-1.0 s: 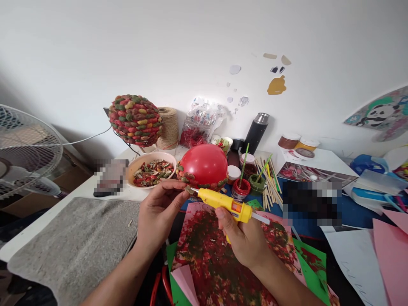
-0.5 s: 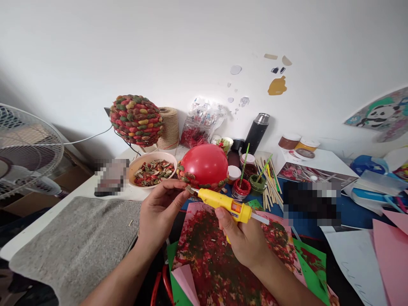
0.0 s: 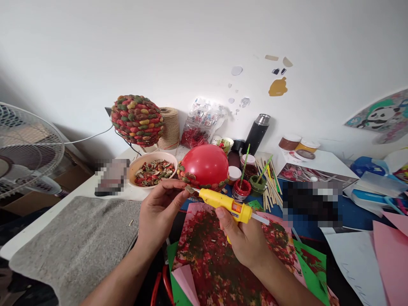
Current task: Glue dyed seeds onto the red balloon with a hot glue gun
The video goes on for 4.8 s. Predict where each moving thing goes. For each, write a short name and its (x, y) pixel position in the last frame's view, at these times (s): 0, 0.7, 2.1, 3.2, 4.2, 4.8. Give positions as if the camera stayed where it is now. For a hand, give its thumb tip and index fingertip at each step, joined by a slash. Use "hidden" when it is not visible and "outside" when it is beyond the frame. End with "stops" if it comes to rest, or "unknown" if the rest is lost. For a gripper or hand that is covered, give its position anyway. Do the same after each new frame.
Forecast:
right hand: (217, 206)/(223, 229) (217, 206)/(221, 228) (214, 208)/(214, 223) (213, 209)/(214, 224) (212, 209)/(216, 226) (211, 209)/(211, 224)

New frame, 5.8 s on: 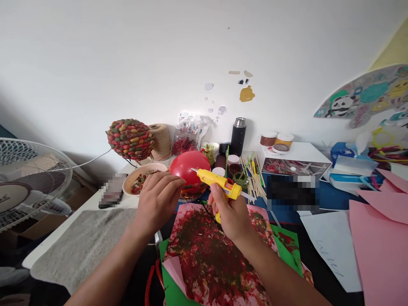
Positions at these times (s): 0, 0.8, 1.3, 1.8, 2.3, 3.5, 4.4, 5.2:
yellow hot glue gun: (218, 183) (212, 188) (212, 189) (211, 189) stops
left hand: (181, 185)/(187, 184) (183, 187)/(192, 184) (181, 184)/(186, 183) (185, 181)/(185, 178) (185, 182)/(185, 171) (180, 179)/(185, 172) (140, 176)/(143, 176) (143, 184)/(144, 186)
right hand: (213, 183)/(210, 204) (205, 189)/(205, 207) (203, 191)/(203, 207) (203, 191)/(200, 206) (201, 194)/(199, 206) (201, 194)/(198, 207) (201, 195)/(200, 209) (201, 196)/(198, 204)

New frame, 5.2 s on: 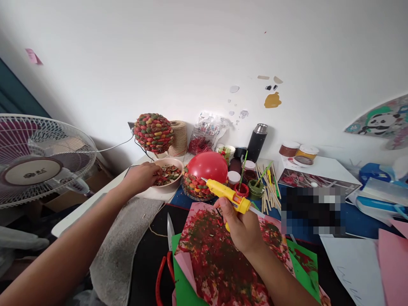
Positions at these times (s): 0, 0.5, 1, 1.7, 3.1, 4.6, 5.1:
yellow hot glue gun: (229, 195) (229, 193) (232, 190) (240, 186) (249, 180) (227, 197) (224, 198)
left hand: (158, 177)/(159, 178) (157, 175)/(158, 175) (191, 207)/(191, 203) (225, 214)/(230, 208) (233, 237)/(244, 231) (195, 185)/(191, 178) (196, 186)/(194, 179)
right hand: (221, 197)/(215, 205) (222, 196)/(218, 209) (230, 192)/(218, 205) (241, 185)/(219, 189) (252, 177)/(229, 186) (225, 200)/(214, 214) (220, 200)/(216, 217)

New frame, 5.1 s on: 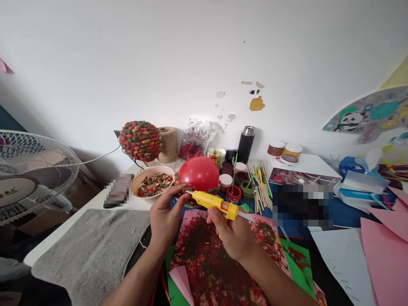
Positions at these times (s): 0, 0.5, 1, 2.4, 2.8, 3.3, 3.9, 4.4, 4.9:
left hand: (188, 193)/(186, 186) (189, 193)/(187, 186) (189, 195)/(184, 191) (188, 196)/(183, 193) (186, 196)/(181, 192) (186, 196)/(180, 192) (186, 196)/(181, 192) (184, 196)/(178, 192) (183, 195)/(177, 192)

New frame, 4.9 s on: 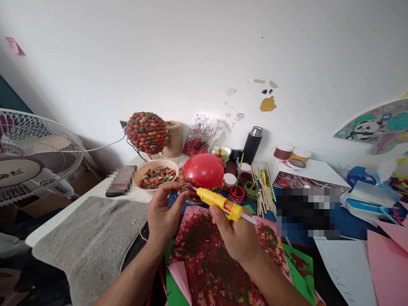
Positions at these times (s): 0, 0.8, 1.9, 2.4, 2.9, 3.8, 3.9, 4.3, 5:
yellow hot glue gun: (219, 203) (219, 203) (238, 190) (244, 187) (241, 189) (233, 192) (236, 190) (253, 185) (248, 185)
dark dyed seed: (187, 187) (185, 186) (155, 177) hidden hidden hidden hidden hidden hidden
left hand: (187, 190)/(181, 187) (185, 190)/(179, 187) (160, 180)/(149, 179) (196, 188)/(202, 187) (208, 187)/(210, 187) (204, 186)/(207, 183) (204, 187)/(208, 183) (200, 190)/(206, 182) (196, 186)/(189, 159)
right hand: (213, 204)/(214, 221) (212, 204)/(213, 221) (233, 191)/(224, 211) (242, 187)/(227, 206) (238, 188)/(223, 203) (229, 192)/(219, 206) (232, 191)/(220, 205) (252, 183)/(231, 198) (247, 184)/(227, 198)

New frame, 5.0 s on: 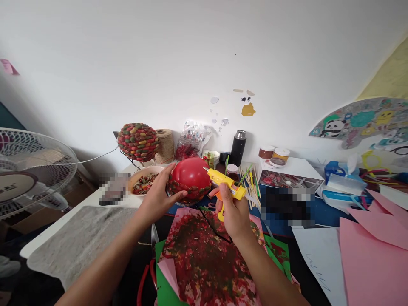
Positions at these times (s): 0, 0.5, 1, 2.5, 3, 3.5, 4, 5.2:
yellow hot glue gun: (226, 183) (222, 185) (221, 186) (215, 194) (210, 195) (213, 195) (216, 193) (211, 200)
red balloon partly covered in seeds: (190, 178) (189, 177) (191, 177) (188, 177) (188, 177) (197, 169) (186, 176) (180, 175)
left hand: (184, 188)/(177, 164) (181, 187)/(178, 167) (187, 187)/(184, 172) (193, 155)/(194, 154) (202, 156)/(197, 159) (192, 144)/(183, 150) (189, 150)/(181, 154) (158, 178)/(160, 179)
right hand: (223, 182)/(210, 196) (217, 186)/(207, 198) (215, 187)/(206, 198) (207, 195)/(202, 205) (202, 196)/(199, 209) (206, 195)/(201, 206) (208, 195)/(203, 207) (200, 202)/(199, 212)

